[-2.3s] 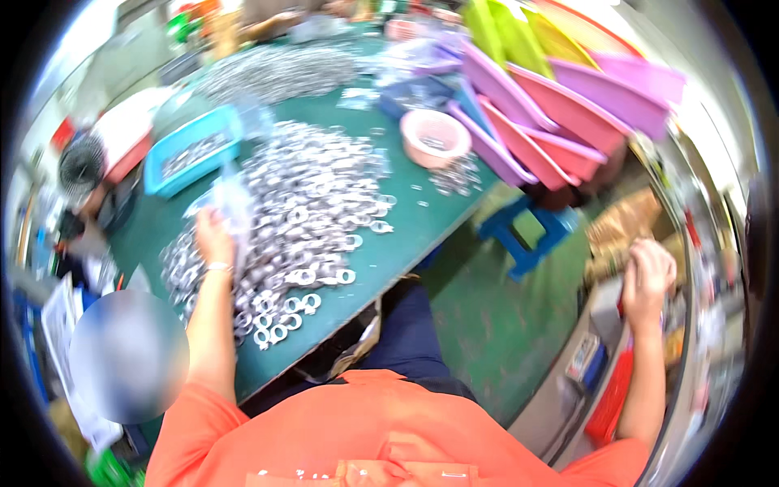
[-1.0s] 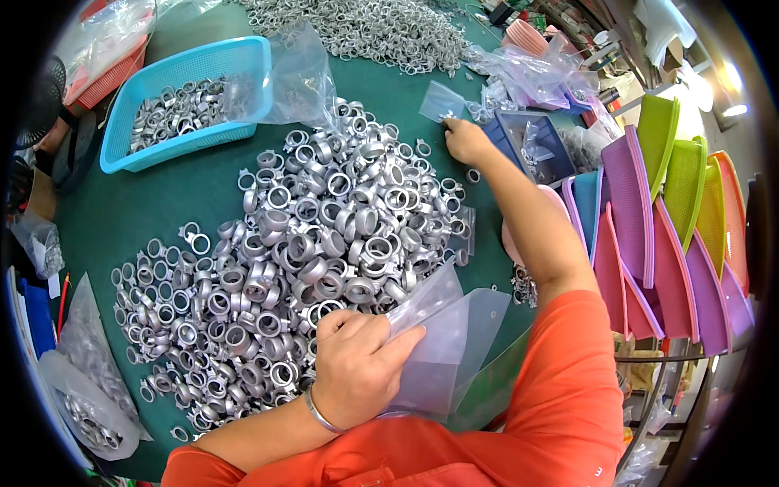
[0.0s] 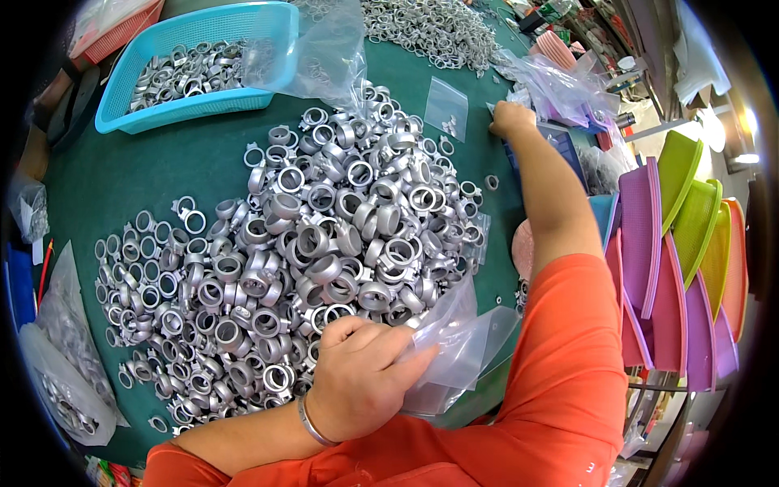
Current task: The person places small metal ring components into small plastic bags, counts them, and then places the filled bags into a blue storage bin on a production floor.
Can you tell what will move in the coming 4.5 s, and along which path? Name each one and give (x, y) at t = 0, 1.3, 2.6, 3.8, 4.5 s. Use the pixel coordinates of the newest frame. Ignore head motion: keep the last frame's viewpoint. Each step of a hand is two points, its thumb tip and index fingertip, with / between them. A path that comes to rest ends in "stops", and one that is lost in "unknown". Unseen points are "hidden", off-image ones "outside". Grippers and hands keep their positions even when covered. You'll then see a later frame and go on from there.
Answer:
stack of empty clear plastic bags: (456, 347) (441, 361) (429, 357) (397, 260) (393, 263)
small clear bag with a few metal rings: (511, 100) (509, 97) (595, 376) hidden hidden
left hand: (411, 363)/(428, 349) (400, 354)/(427, 343) (407, 321)/(414, 316) (387, 225)/(389, 197) (386, 227)/(383, 196)
right hand: (499, 122)/(502, 117) (537, 117)/(533, 100) (591, 394)/(600, 386) unknown

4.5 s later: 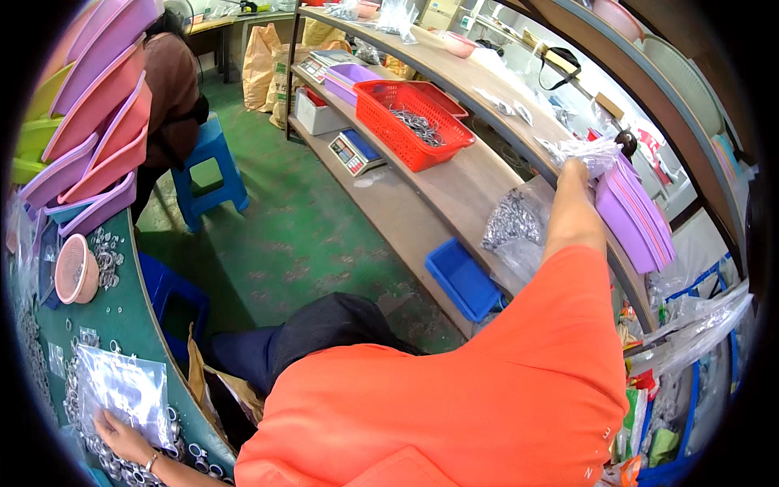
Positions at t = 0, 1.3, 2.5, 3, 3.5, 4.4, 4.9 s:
stack of empty clear plastic bags: (124, 392) (91, 380) hidden hidden hidden hidden hidden
left hand: (102, 411)/(97, 411) (95, 421)/(89, 424) (96, 447)/(99, 450) (90, 419)/(92, 420) (110, 394)/(100, 394) (130, 405)/(118, 405) (131, 407)/(119, 406)
right hand: (569, 162)/(574, 168) (106, 335)/(104, 325) unknown

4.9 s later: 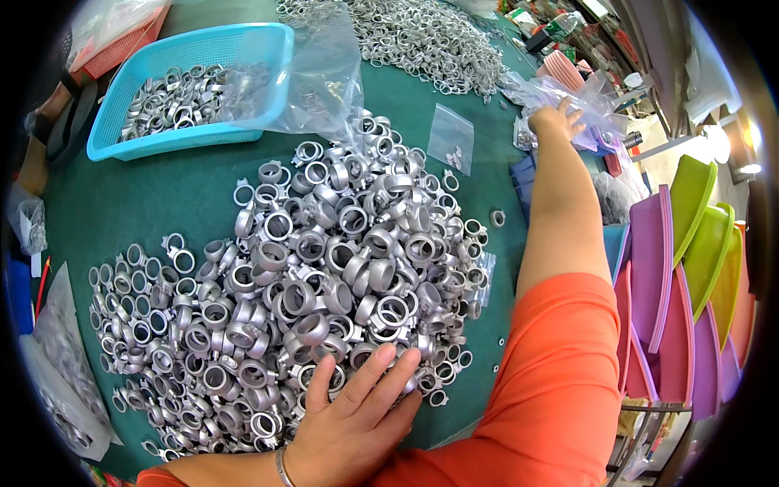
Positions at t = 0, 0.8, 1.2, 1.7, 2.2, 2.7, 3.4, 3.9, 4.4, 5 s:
large clear bag of metal parts: (560, 100) (579, 94) (517, 192) (498, 209) (537, 173) (697, 195) (563, 357) (553, 327) (595, 323) (666, 446)
right hand: (542, 116)/(549, 108) (623, 62)/(617, 51) (597, 184)/(595, 166) (579, 190)/(586, 192) (555, 127)/(545, 133) unknown

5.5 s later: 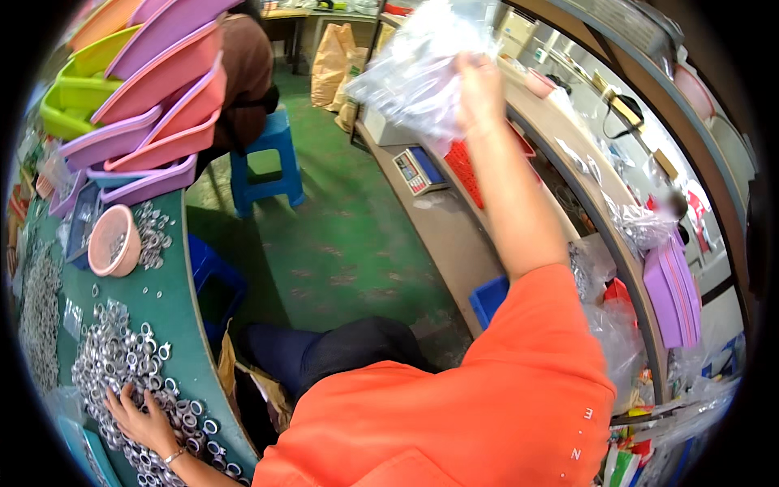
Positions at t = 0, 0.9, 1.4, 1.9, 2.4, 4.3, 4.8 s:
small bags packed with tiny metal parts: (64, 242) (64, 242) (64, 242) (64, 242) (69, 234) (43, 258) (32, 271)
left hand: (138, 396)/(123, 389) (142, 399)/(128, 392) (230, 340)/(203, 323) (206, 340)/(193, 332) (195, 346)/(185, 336) (196, 342)/(189, 336) (200, 341)/(192, 337)
right hand: (458, 54)/(454, 54) (561, 100)/(570, 97) (133, 159)/(124, 159) (71, 225)/(68, 224) (78, 225)/(79, 216) (55, 252)/(47, 243) (47, 238)/(39, 246)

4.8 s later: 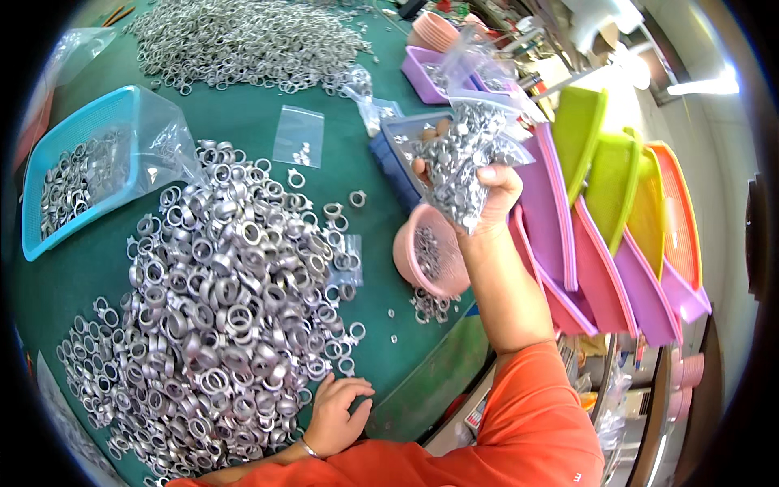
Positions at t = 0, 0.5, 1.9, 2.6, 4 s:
small bags packed with tiny metal parts: (469, 156) (546, 451) hidden hidden hidden
left hand: (368, 404)/(370, 395) (351, 381)/(360, 373) (356, 387)/(359, 379) (385, 413)/(383, 388) (374, 400)/(371, 377)
right hand: (493, 174)/(460, 119) (543, 428)/(548, 394) (581, 462)/(589, 457) (410, 107)/(420, 95) (383, 78)/(386, 86)

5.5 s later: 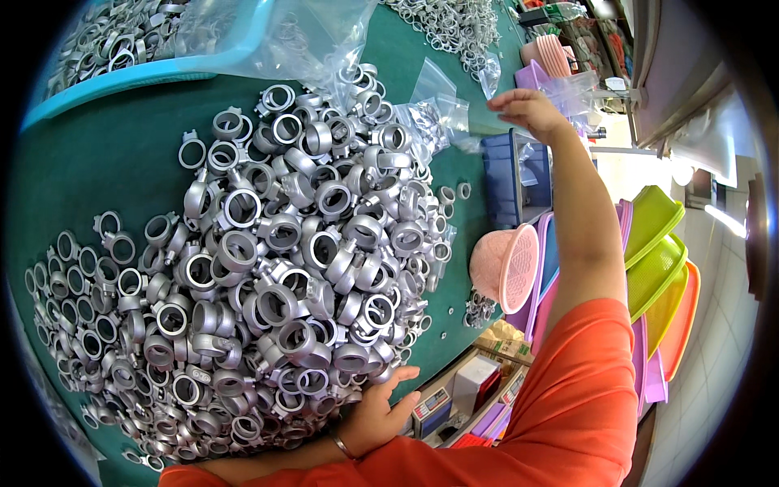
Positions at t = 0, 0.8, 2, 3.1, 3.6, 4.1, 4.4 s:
nearly empty flat zip bag: (458, 124) (463, 139) (463, 139) (463, 139) (463, 139) (472, 141) (581, 294)
small clear bag filled with metal rings: (488, 73) (492, 68) (511, 106) (526, 150) (503, 177) (502, 187) (544, 386)
left hand: (418, 398)/(418, 373) (418, 396)/(417, 373) (413, 394)/(413, 372) (411, 393)/(414, 377) (410, 390)/(413, 382) (411, 389)/(414, 380) (437, 413)/(436, 358)
right hand: (503, 108)/(494, 98) (479, 82)/(492, 77) (537, 100)/(526, 96) (567, 144)/(555, 142) (502, 136)/(502, 127) (501, 153)/(494, 149) (588, 332)/(584, 318)

